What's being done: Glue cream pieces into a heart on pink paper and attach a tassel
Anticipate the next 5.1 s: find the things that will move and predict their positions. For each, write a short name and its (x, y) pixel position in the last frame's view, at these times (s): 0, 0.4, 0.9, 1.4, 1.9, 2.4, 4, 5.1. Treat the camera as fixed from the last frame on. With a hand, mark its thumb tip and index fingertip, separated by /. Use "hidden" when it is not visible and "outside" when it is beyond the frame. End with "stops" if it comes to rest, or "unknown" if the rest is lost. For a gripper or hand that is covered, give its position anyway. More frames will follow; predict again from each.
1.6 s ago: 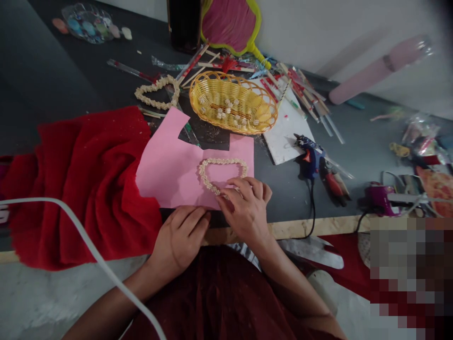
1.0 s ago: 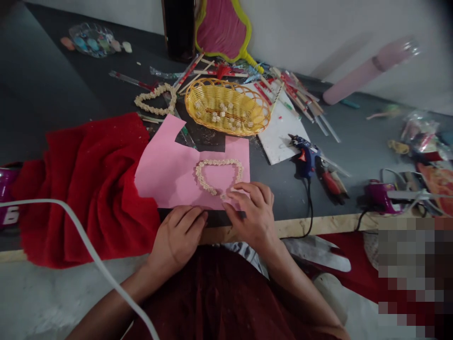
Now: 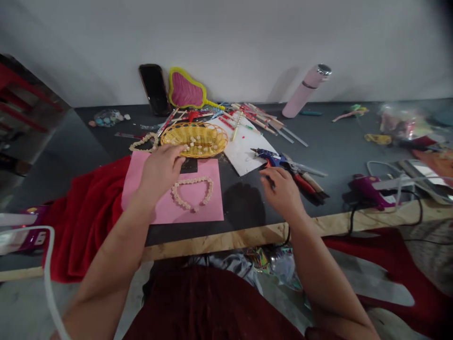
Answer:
blue hot glue gun: (272, 159) (273, 161) (277, 160) (291, 182) (255, 216) (253, 218) hidden (272, 177)
small cream piece: hidden hidden (199, 131) (200, 176) (209, 207) (211, 209) (206, 206) (200, 206)
left hand: (182, 157)/(186, 148) (192, 135)/(196, 133) (203, 134)/(203, 133) (203, 182)/(201, 175) (210, 212)/(208, 205) (211, 214)/(207, 207) (203, 213)/(206, 210) (193, 224)/(199, 210)
right hand: (266, 179)/(262, 173) (281, 176)/(282, 173) (277, 169)/(281, 174) (283, 197)/(278, 192) (253, 229)/(244, 230) (251, 231)/(245, 235) unknown

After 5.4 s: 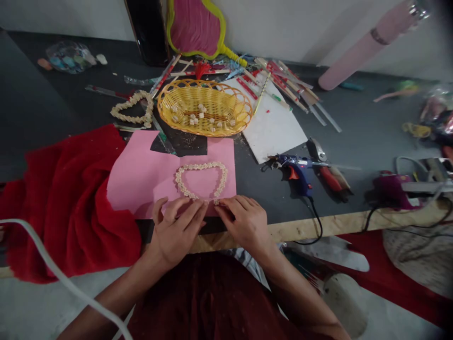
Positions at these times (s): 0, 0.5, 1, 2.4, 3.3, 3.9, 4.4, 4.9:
left hand: (202, 219)/(210, 205) (201, 219)/(209, 206) (202, 219)/(208, 205) (195, 225)/(202, 219) (197, 225)/(200, 219) (196, 224)/(201, 218) (195, 218)/(209, 207) (196, 218)/(207, 205)
right hand: (219, 207)/(220, 205) (216, 203)/(219, 204) (216, 202)/(219, 203) (215, 206)/(213, 201) (207, 205)/(208, 200) (235, 206)/(233, 197) (236, 212)/(230, 208) (219, 203)/(221, 204)

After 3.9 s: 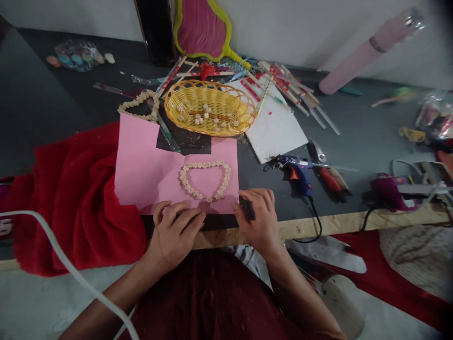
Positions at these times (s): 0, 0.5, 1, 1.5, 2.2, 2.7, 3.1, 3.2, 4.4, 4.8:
small cream piece: hidden hidden hidden hidden hidden hidden (228, 188) (222, 200) (217, 201) (216, 200)
left hand: (200, 220)/(205, 215) (199, 214)/(213, 204) (200, 215)/(211, 202) (200, 215)/(211, 203) (194, 216)/(203, 208) (159, 210)/(168, 199) (179, 212)/(189, 205) (182, 210)/(191, 202) (207, 204)/(210, 200) (207, 204)/(210, 199)
right hand: (238, 204)/(237, 194) (239, 209)/(233, 205) (222, 201)/(224, 202) (221, 201)/(223, 202) (247, 182)/(237, 177) (216, 119)/(217, 118) (229, 190)/(224, 188) (227, 204)/(222, 203) (219, 206)/(219, 205) (218, 205)/(218, 205)

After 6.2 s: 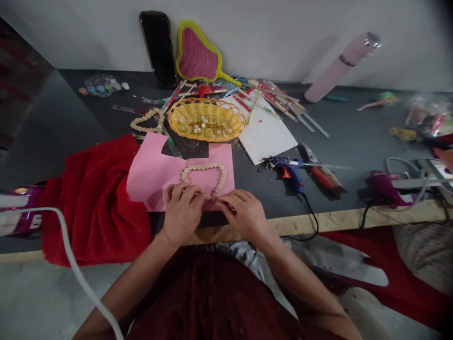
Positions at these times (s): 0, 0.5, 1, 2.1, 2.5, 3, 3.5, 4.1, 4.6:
small cream piece: hidden hidden (201, 181) (206, 197) (211, 197) (214, 197) stops
left hand: (203, 200)/(207, 196) (197, 201)/(201, 197) (195, 220)/(198, 211) (188, 215)/(198, 205) (192, 208)/(203, 197) (198, 200)/(204, 195) (203, 197)/(207, 194) stops
right hand: (222, 200)/(220, 200) (222, 130)/(220, 131) (202, 180)/(202, 181) (214, 201)/(210, 195) (215, 202)/(214, 200) (220, 202)/(217, 201) stops

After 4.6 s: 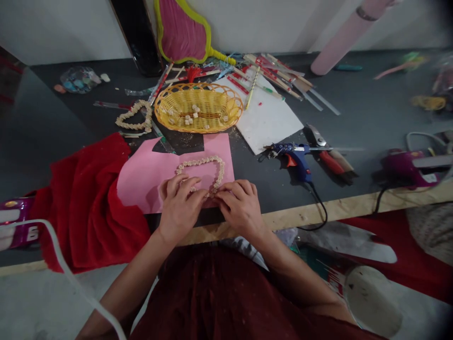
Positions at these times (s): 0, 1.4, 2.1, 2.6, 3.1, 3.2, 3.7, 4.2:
small cream piece: (208, 195) (201, 202) (198, 207) (198, 208) hidden hidden hidden hidden
left hand: (203, 197)/(207, 193) (196, 205)/(199, 201) (195, 210)/(197, 206) (195, 209)/(196, 206) (191, 206)/(194, 202) (189, 205)/(192, 201) (196, 197)/(202, 192) (197, 196)/(202, 193)
right hand: (218, 198)/(215, 196) (215, 196)/(218, 197) (213, 196)/(218, 197) (214, 197)/(218, 197) (211, 198)/(207, 192) stops

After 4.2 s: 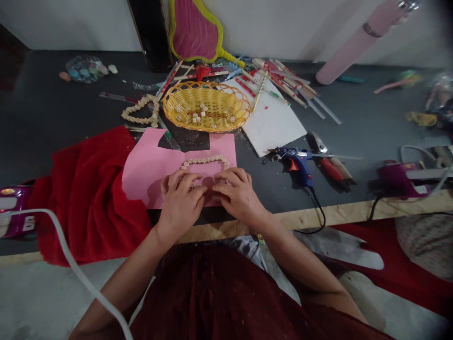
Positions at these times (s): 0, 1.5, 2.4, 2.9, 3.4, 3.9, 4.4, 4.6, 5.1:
left hand: (201, 194)/(206, 191) (200, 180)/(202, 178) (170, 99)/(181, 93) (188, 142)/(190, 138) (194, 197)/(192, 195) (196, 201)/(201, 198) (204, 193)/(208, 192) (202, 193)/(206, 191) (200, 193)/(207, 190)
right hand: (219, 193)/(212, 191) (226, 184)/(222, 181) (216, 104)/(203, 106) (218, 106)/(212, 103) (217, 197)/(214, 196) (214, 196)/(211, 192) (217, 192)/(212, 190) stops

